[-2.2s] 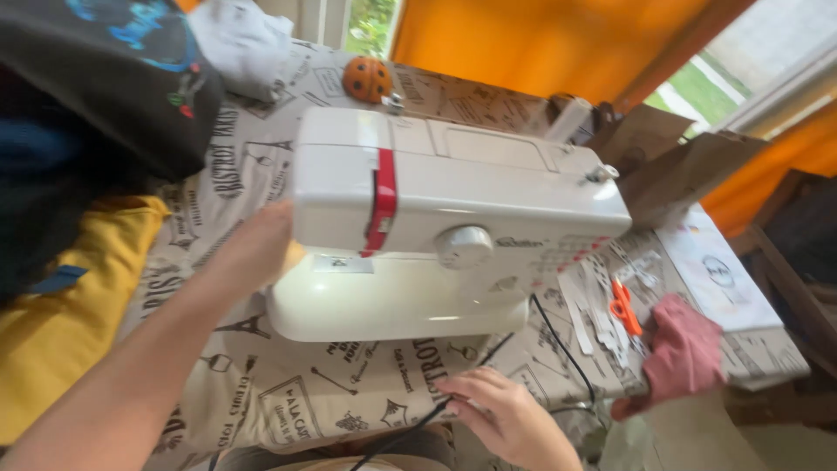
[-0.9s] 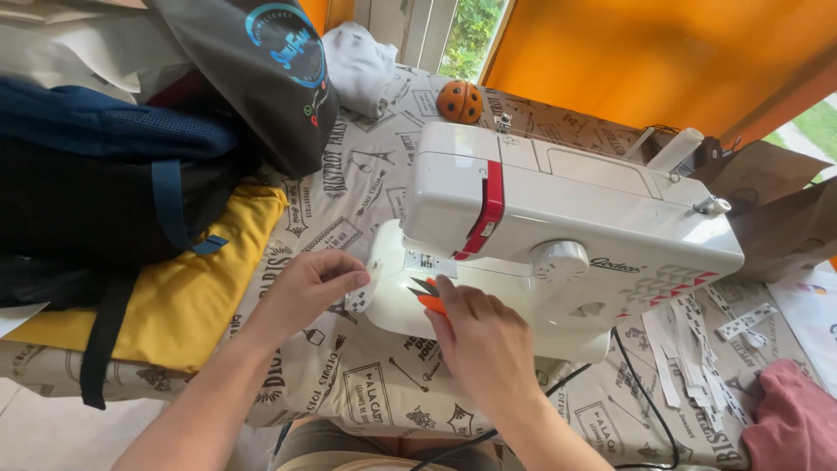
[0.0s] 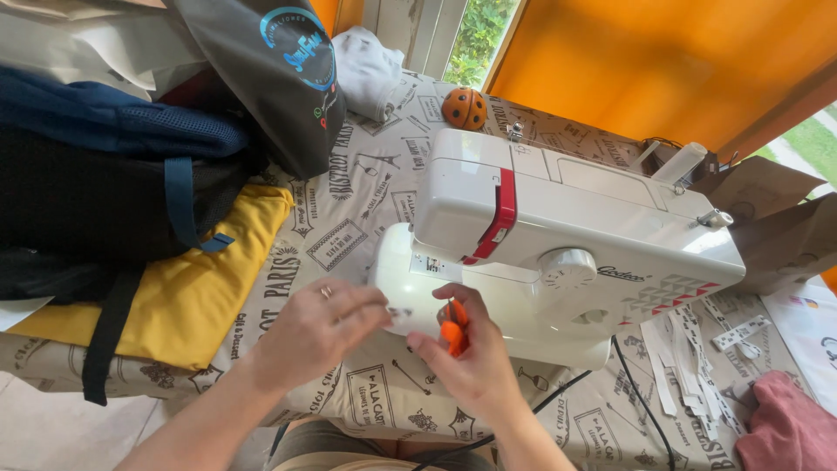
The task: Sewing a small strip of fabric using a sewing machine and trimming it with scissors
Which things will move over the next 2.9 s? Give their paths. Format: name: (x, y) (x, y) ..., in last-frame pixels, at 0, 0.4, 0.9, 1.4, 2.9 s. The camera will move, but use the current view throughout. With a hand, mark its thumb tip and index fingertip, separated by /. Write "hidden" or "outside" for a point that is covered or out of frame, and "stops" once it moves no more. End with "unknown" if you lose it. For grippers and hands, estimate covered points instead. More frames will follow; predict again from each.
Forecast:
orange thread snips: (452, 328) (449, 429) (458, 470) (471, 461) (471, 390)
white printed fabric strip: (396, 314) (416, 374) (411, 400) (414, 390) (439, 398)
left hand: (380, 319)/(391, 312) (388, 388)/(400, 379) (386, 387)/(407, 380) (390, 360)/(403, 363) (431, 381)/(430, 375)
right hand: (414, 337)/(434, 304) (428, 386)/(442, 380) (440, 409)/(435, 395) (446, 390)/(447, 393) (467, 391)/(448, 367)

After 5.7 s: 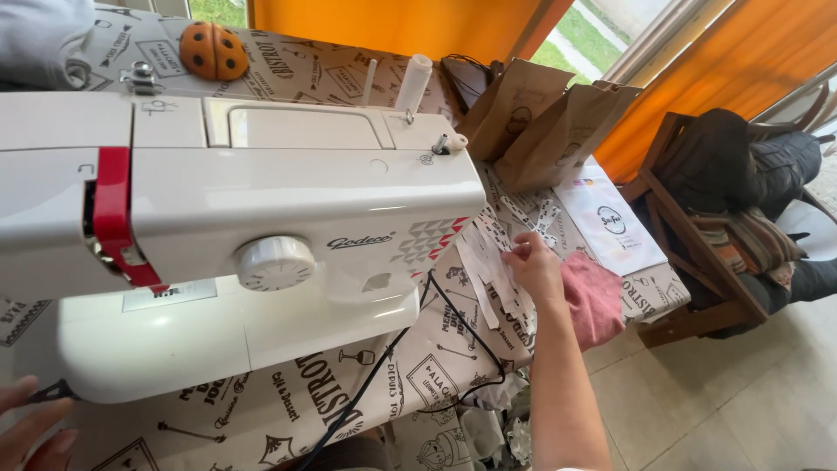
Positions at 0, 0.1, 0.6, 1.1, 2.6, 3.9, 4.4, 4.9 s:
white printed fabric strip: hidden (502, 249) (463, 332) (280, 434) (191, 428) (178, 430) (217, 403) (212, 407)
left hand: (70, 440)/(68, 404) (95, 437)/(96, 405) outside/(217, 450) outside (167, 447)/(176, 450) (172, 436)/(150, 443) (181, 426)/(203, 426) (178, 424)/(204, 425)
right hand: (503, 256)/(514, 244) (504, 257)/(505, 251) (471, 332)/(461, 324) (386, 388)/(379, 379) (211, 411)/(221, 393) (200, 428)/(207, 409) (237, 398)/(267, 375) (248, 404)/(261, 367)

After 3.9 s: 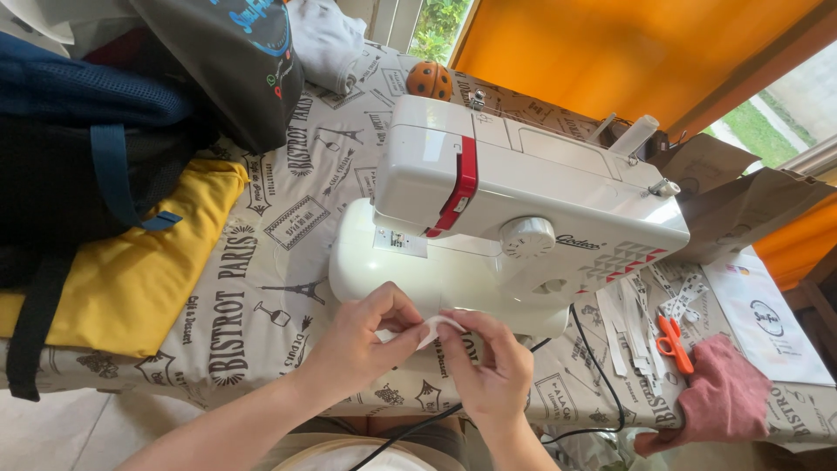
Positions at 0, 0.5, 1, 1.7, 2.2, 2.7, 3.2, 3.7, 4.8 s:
white printed fabric strip: (433, 327) (445, 324) (444, 324) (433, 335) (436, 332) (433, 330) (432, 327) (405, 269) (396, 249)
left hand: (428, 330)/(413, 330) (434, 326)/(435, 335) (430, 324)/(436, 335) (430, 333)/(434, 348) (437, 332)/(435, 342) (431, 328)/(424, 343) (433, 327)/(419, 344) (382, 263)/(375, 265) (385, 269)/(387, 252)
right hand: (444, 332)/(459, 319) (450, 328)/(476, 319) (466, 332)/(477, 311) (447, 329)/(470, 315) (448, 332)/(475, 327) (444, 330)/(473, 316) (443, 327)/(475, 319) (432, 267)/(457, 272) (418, 250)/(426, 269)

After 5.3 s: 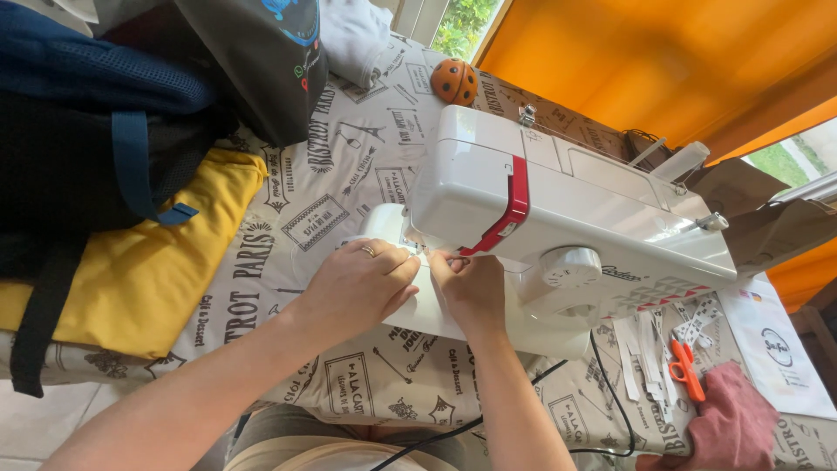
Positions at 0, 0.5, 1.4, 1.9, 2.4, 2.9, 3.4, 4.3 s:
white printed fabric strip: (421, 260) (428, 296) (451, 367) (385, 261) (424, 261) (421, 256) (413, 253) (411, 254)
left hand: (415, 285)/(414, 263) (415, 293)/(417, 291) (370, 339)/(364, 345) (331, 252)/(333, 233) (416, 286)/(417, 274) (417, 280)/(421, 264) stops
right hand: (444, 262)/(452, 280) (446, 300)/(475, 327) (532, 385)/(542, 407) (449, 273)/(460, 279) (449, 264)/(452, 302) (443, 260)/(454, 296) (468, 253)/(458, 268) (467, 256)/(459, 265)

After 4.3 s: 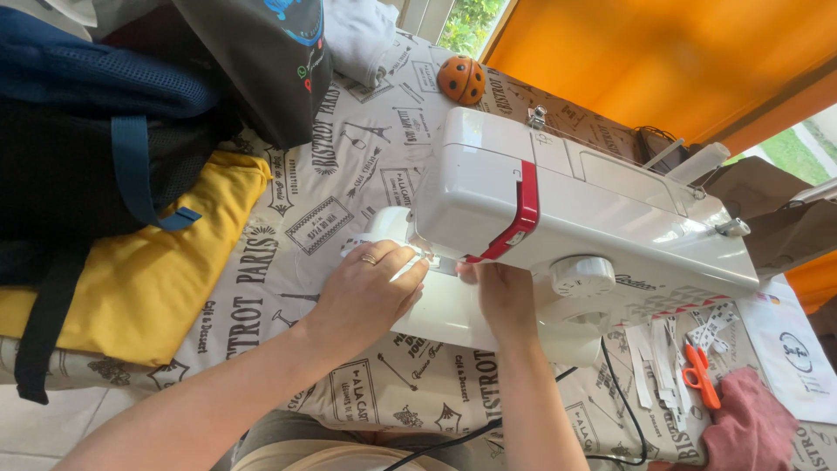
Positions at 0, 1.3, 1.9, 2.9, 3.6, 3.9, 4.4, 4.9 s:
white printed fabric strip: (416, 260) (417, 260) (364, 250) (365, 246) (364, 246) (364, 242) stops
left hand: (421, 282)/(426, 266) (414, 287)/(423, 265) (416, 286)/(417, 270) (422, 286)/(421, 271) (422, 286)/(422, 270) (427, 284)/(416, 271) (424, 284)/(407, 278) (424, 287)/(411, 270)
right hand: (473, 263)/(465, 271) (707, 310)/(731, 277) (562, 333)/(596, 326) (563, 335)/(573, 328) (458, 301)/(457, 281) (435, 287)/(436, 264) (437, 285)/(438, 263) (572, 336)/(583, 324)

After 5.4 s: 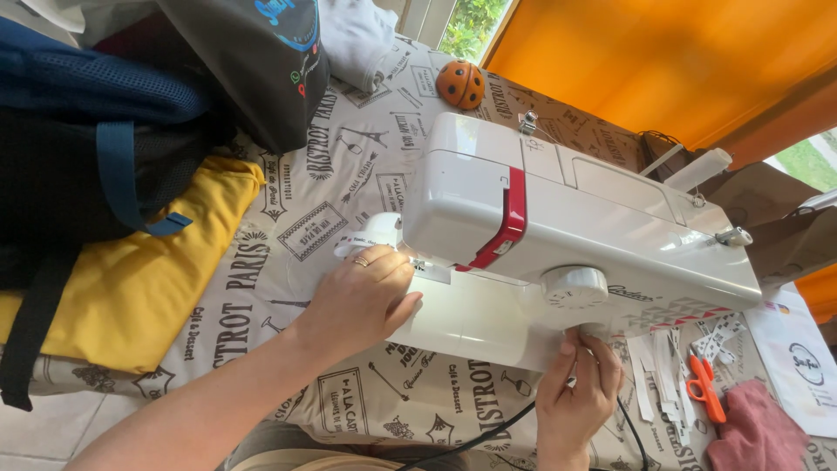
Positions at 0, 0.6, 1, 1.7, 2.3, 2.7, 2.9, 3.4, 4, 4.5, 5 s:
orange thread snips: (705, 387) (705, 387) (705, 387) (705, 387) (705, 387) (705, 387) (707, 374) (772, 399) (369, 338) (348, 331) (345, 324)
white printed fabric strip: (357, 243) (363, 250) (363, 253) (410, 263) (391, 265) (348, 282) (354, 258) (334, 272) (288, 286) (275, 288) (276, 286)
left hand: (413, 292)/(399, 284) (411, 299)/(405, 285) (411, 300)/(404, 287) (416, 300)/(412, 272) (389, 273)/(374, 268) (367, 259)/(354, 270) (348, 247)/(337, 255) (335, 271)/(336, 251) (302, 289)/(296, 274) stops
right hand: (572, 345)/(571, 333) (572, 345)/(572, 333) (575, 346)/(578, 332) (510, 285)/(503, 275) (492, 319)/(493, 294) (676, 399)/(675, 386) (710, 375)/(722, 377) (744, 383)/(772, 399) (358, 316)/(344, 324) (329, 314)/(322, 311) (333, 314)/(325, 310)

